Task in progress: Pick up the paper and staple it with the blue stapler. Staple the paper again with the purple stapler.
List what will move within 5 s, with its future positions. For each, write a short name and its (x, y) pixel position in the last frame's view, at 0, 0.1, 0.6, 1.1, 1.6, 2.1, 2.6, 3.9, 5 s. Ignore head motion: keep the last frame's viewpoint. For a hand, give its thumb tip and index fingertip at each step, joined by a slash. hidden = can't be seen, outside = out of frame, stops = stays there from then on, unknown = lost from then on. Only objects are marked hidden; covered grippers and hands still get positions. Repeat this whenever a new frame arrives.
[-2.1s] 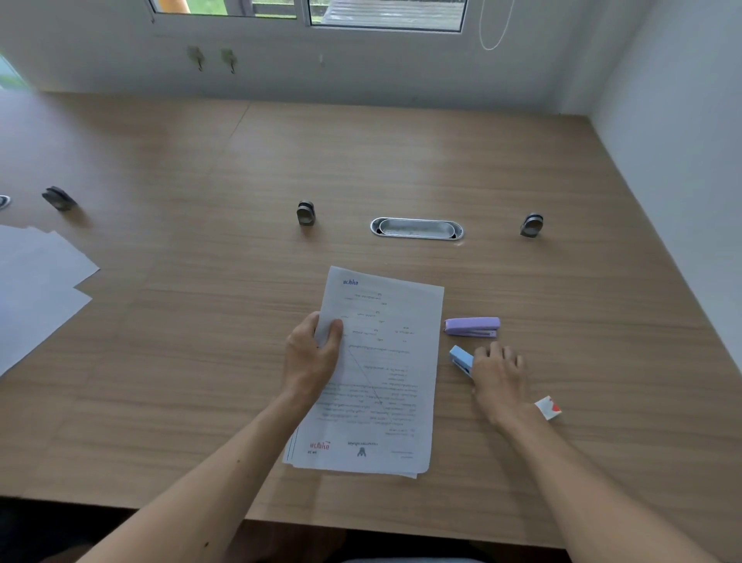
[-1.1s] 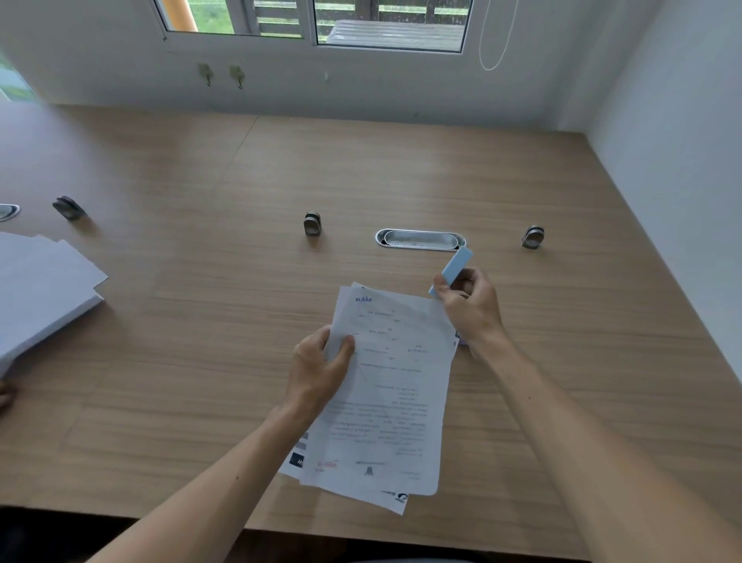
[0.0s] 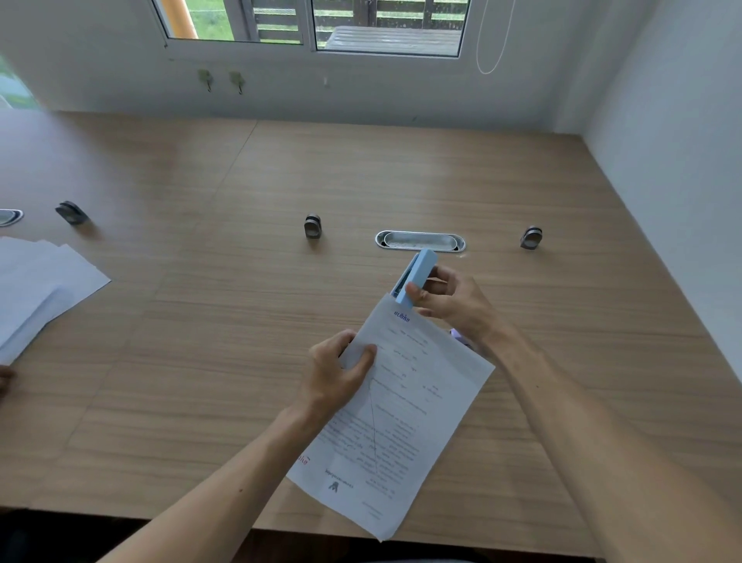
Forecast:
printed white paper sheets: (390, 412) (390, 414) (392, 411) (393, 403) (398, 395) (387, 377) (386, 370) (393, 375) (399, 385)
blue stapler: (414, 277) (413, 277) (409, 279) (414, 276) (412, 268) (473, 303) (481, 374) stops
purple stapler: (461, 338) (461, 338) (461, 338) (461, 338) (461, 338) (461, 338) (461, 338) (473, 246) (418, 262)
left hand: (376, 345)/(373, 350) (377, 345)/(374, 349) (381, 342)/(378, 342) (374, 338)/(373, 341) (376, 330)/(377, 330) (353, 321)/(356, 332) (354, 318)/(356, 331) (353, 319)/(357, 324) (363, 327)/(368, 331)
right hand: (405, 286)/(407, 278) (402, 286)/(404, 277) (397, 289)/(400, 284) (402, 283)/(402, 286) (402, 272)/(407, 275) (482, 308)/(475, 305) (483, 383)/(484, 372) (470, 248)/(464, 250) (403, 268)/(402, 274)

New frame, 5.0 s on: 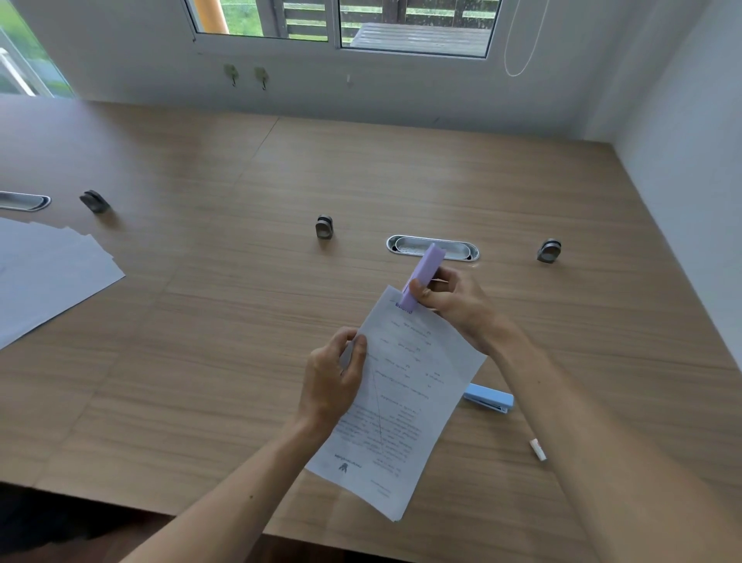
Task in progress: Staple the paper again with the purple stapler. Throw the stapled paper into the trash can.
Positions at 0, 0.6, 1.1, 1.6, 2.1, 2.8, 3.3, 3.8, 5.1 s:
printed white paper sheets: (394, 400) (398, 402) (396, 397) (384, 374) (393, 357) (390, 343) (396, 348) (313, 399) outside
purple stapler: (421, 276) (426, 277) (445, 267) (500, 284) (495, 365) hidden hidden (507, 379) hidden
left hand: (362, 338)/(367, 342) (368, 340)/(372, 343) (364, 333)/(369, 339) (346, 317)/(352, 330) (352, 306)/(357, 319) (345, 292)/(353, 304) (339, 322)/(340, 327) (233, 407)/(233, 406) outside
right hand: (406, 281)/(406, 285) (413, 282)/(415, 285) (440, 261)/(433, 278) (496, 285)/(502, 284) (500, 373)/(500, 368) (434, 333)/(441, 325) (447, 324)/(453, 322) (360, 356)/(363, 345) outside

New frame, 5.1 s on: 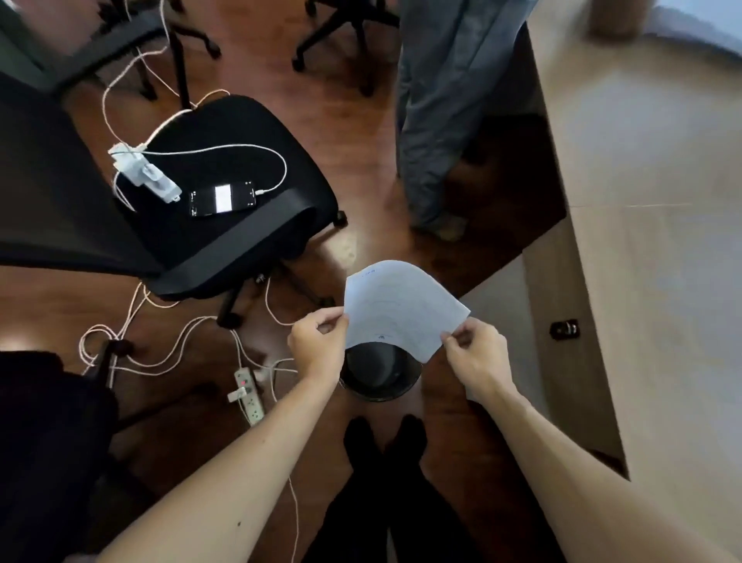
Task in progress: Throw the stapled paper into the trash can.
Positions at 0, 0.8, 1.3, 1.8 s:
printed white paper sheets: (400, 305) (381, 326) (370, 330) (377, 330)
left hand: (345, 315)/(346, 307) (357, 343)/(358, 342) (353, 346)/(355, 346) (352, 344)/(346, 339)
right hand: (446, 331)/(448, 341) (402, 348)/(401, 347) (397, 347)/(395, 344) (396, 342)/(398, 338)

